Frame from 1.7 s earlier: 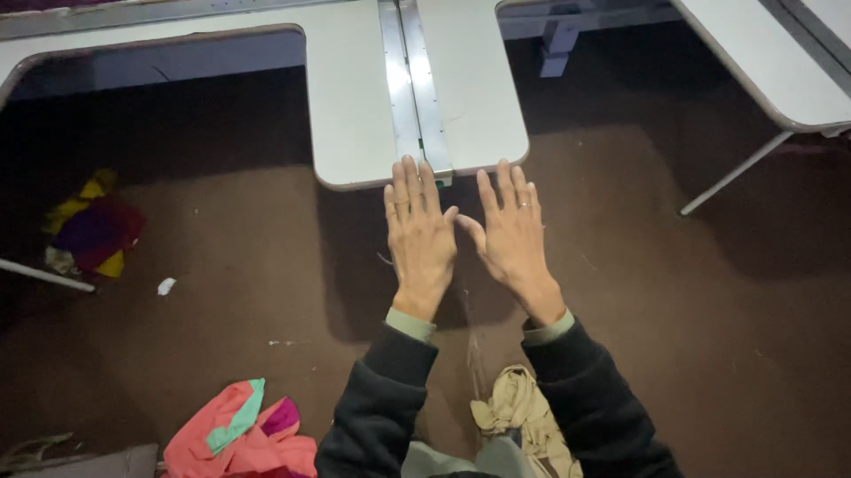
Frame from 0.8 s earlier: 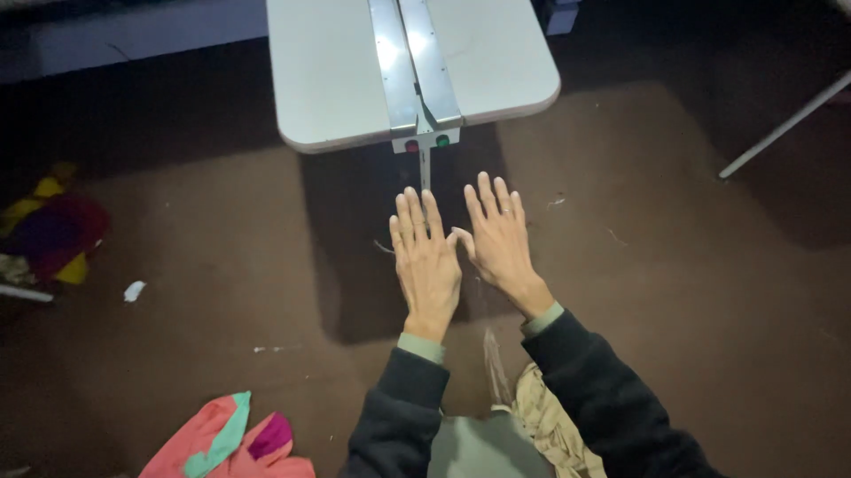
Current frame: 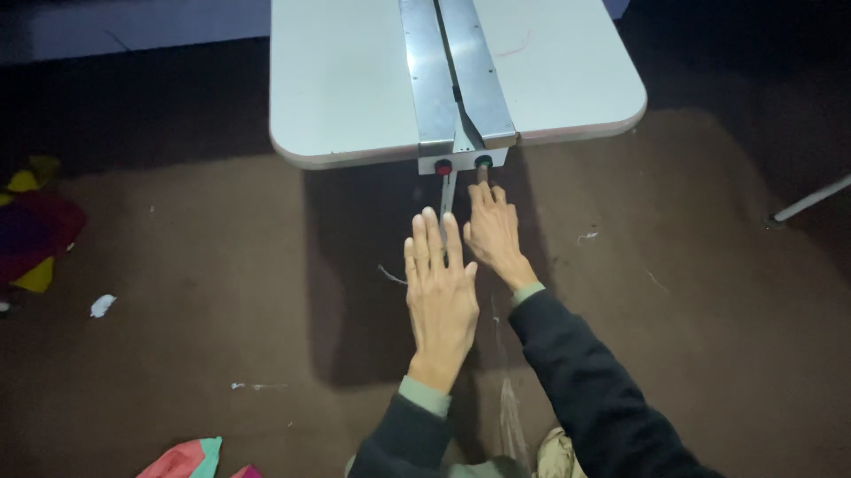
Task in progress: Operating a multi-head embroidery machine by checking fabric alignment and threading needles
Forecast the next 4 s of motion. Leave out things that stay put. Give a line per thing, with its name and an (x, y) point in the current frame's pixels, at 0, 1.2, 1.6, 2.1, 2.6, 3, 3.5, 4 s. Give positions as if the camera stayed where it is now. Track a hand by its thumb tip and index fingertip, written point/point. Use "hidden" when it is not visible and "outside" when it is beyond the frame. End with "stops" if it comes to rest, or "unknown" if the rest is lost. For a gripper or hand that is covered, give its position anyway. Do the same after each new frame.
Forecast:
left hand: (475, 265)/(450, 218) (476, 108)/(460, 74) (464, 115)/(441, 88) (468, 141)/(452, 106) (435, 112)/(415, 92) (378, 120)/(347, 97) (397, 123)/(382, 102) (330, 144)/(317, 128)
right hand: (472, 226)/(471, 192) (463, 113)/(467, 88) (409, 88)/(398, 62) (543, 176)/(535, 133) (550, 144)/(550, 133) (510, 122)/(509, 108) (407, 114)/(396, 92) (334, 138)/(325, 113)

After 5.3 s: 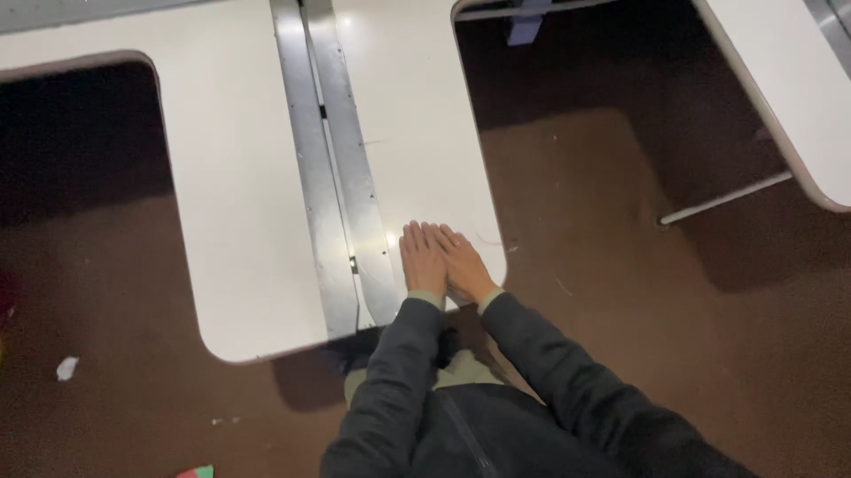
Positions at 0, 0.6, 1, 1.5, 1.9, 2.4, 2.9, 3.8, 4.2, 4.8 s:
left hand: (435, 247)/(427, 226) (484, 272)/(474, 251) (410, 267)/(398, 245) (289, 263)/(275, 242) (233, 266)/(227, 238) (205, 209)/(196, 176) (122, 114)/(81, 62) (100, 2)/outside outside outside
right hand: (429, 268)/(423, 239) (484, 265)/(484, 248) (409, 262)/(404, 249) (296, 260)/(280, 235) (243, 258)/(239, 233) (240, 217)/(233, 195) (130, 102)/(140, 70) outside outside (85, 2)/outside

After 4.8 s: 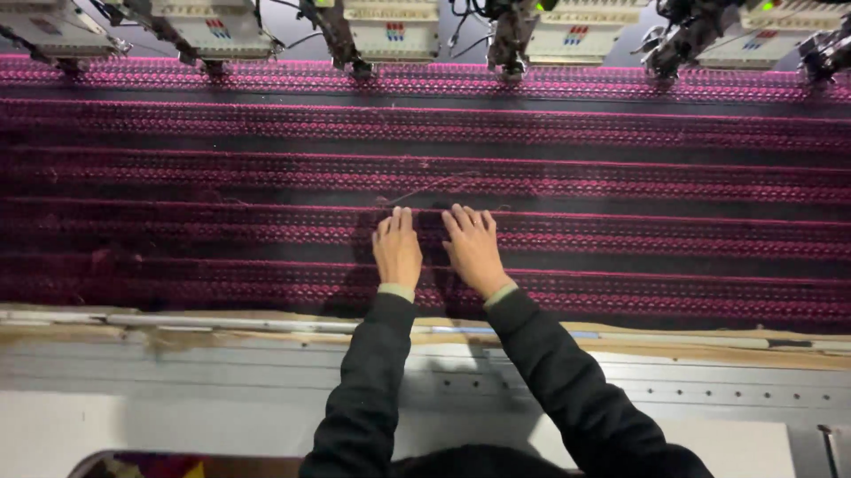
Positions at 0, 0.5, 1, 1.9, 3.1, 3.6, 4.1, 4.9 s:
loose pink thread: (425, 187) (432, 187) (397, 236) (407, 227) (425, 229) (427, 238) (430, 236) (455, 234)
left hand: (414, 234)/(407, 210) (404, 208)/(398, 207) (408, 246)/(411, 251) (392, 218)/(394, 220) (410, 224)/(408, 225) (378, 215)/(378, 200) (425, 209)/(429, 203) (450, 221)/(448, 214)
right hand: (446, 246)/(444, 215) (427, 244)/(431, 214) (410, 263)/(403, 234) (430, 234)/(433, 232) (449, 238)/(449, 237) (452, 235)/(450, 240) (446, 241)/(449, 243) (461, 249)/(462, 249)

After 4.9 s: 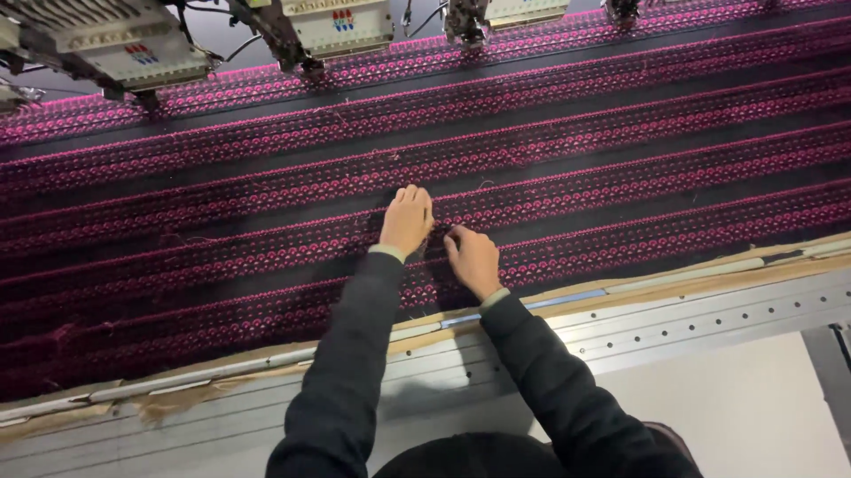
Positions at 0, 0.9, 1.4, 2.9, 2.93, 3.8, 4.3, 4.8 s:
loose pink thread: (439, 228) (433, 235) (435, 235) (462, 217) (466, 216) (466, 200) hidden hidden
left hand: (428, 213)/(425, 206) (427, 203)/(424, 204) (428, 212)/(420, 203) (465, 235)/(470, 217) (470, 236)/(475, 223) (450, 201)/(448, 198) (441, 199)/(436, 196) (435, 186)/(425, 182)
right hand: (447, 239)/(447, 239) (446, 238)/(450, 234) (452, 234)/(453, 229) (467, 219)/(464, 212) (473, 217)/(468, 209) (481, 203)/(480, 198) (488, 207)/(487, 202) (488, 204)/(490, 199)

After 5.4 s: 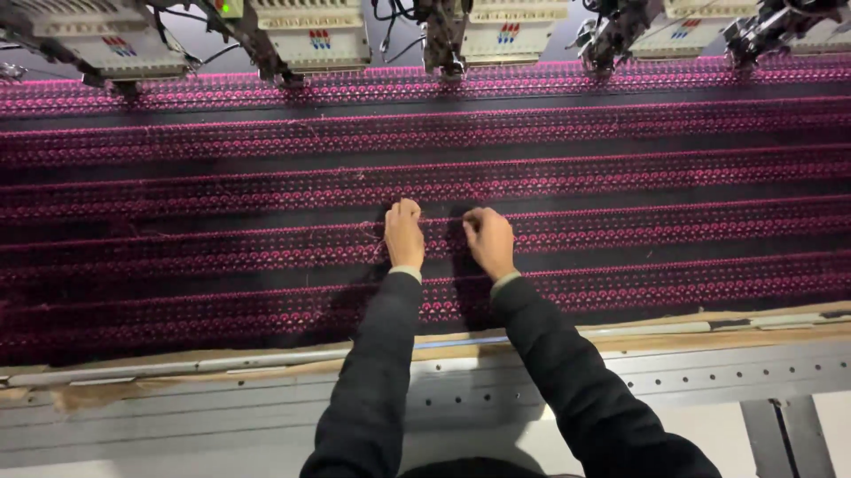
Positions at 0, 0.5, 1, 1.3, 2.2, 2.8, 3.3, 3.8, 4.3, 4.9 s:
left hand: (415, 215)/(414, 214) (420, 221)/(417, 211) (408, 218)/(408, 210) (404, 212)/(398, 205) (338, 211)/(338, 207) (354, 222)/(353, 205) (378, 216)/(375, 216) (371, 217)/(369, 216) (345, 236)/(344, 234) (378, 238)/(372, 235)
right hand: (464, 222)/(464, 217) (473, 194)/(478, 188) (461, 184)/(463, 186) (425, 243)/(428, 245) (436, 260)/(438, 263) (437, 264)/(439, 265) (417, 261)/(419, 263) (400, 239)/(401, 236) (400, 235)/(400, 235) (407, 213)/(410, 216)

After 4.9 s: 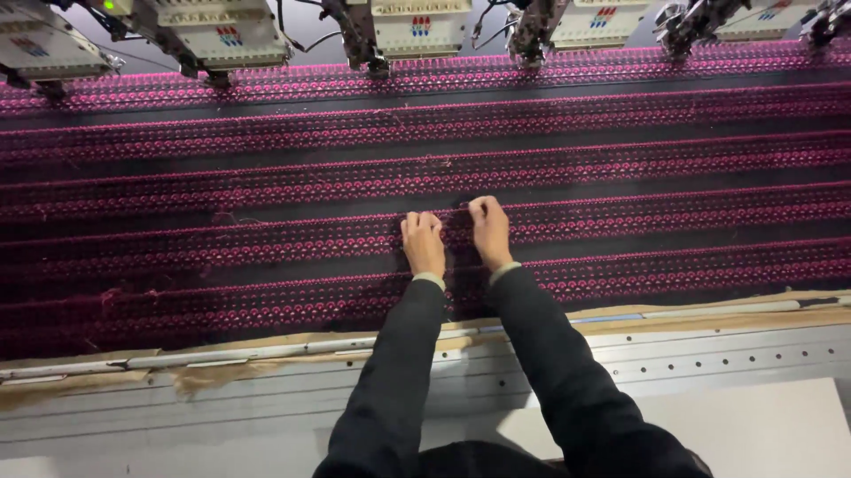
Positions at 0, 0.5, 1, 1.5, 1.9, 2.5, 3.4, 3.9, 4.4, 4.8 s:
left hand: (441, 225)/(435, 222) (430, 207)/(428, 198) (440, 226)/(445, 222) (392, 228)/(394, 244) (376, 234)/(383, 250) (370, 259)/(376, 277) (357, 260)/(361, 277) (359, 255)/(364, 272) (282, 227)/(283, 223) (275, 203)/(270, 195)
right hand: (471, 199)/(473, 203) (476, 207)/(473, 211) (445, 226)/(446, 229) (456, 218)/(453, 215) (407, 261)/(404, 240) (416, 231)/(423, 236) (446, 241)/(447, 238) (442, 235)/(439, 234) (315, 241)/(320, 227) (309, 217)/(312, 209)

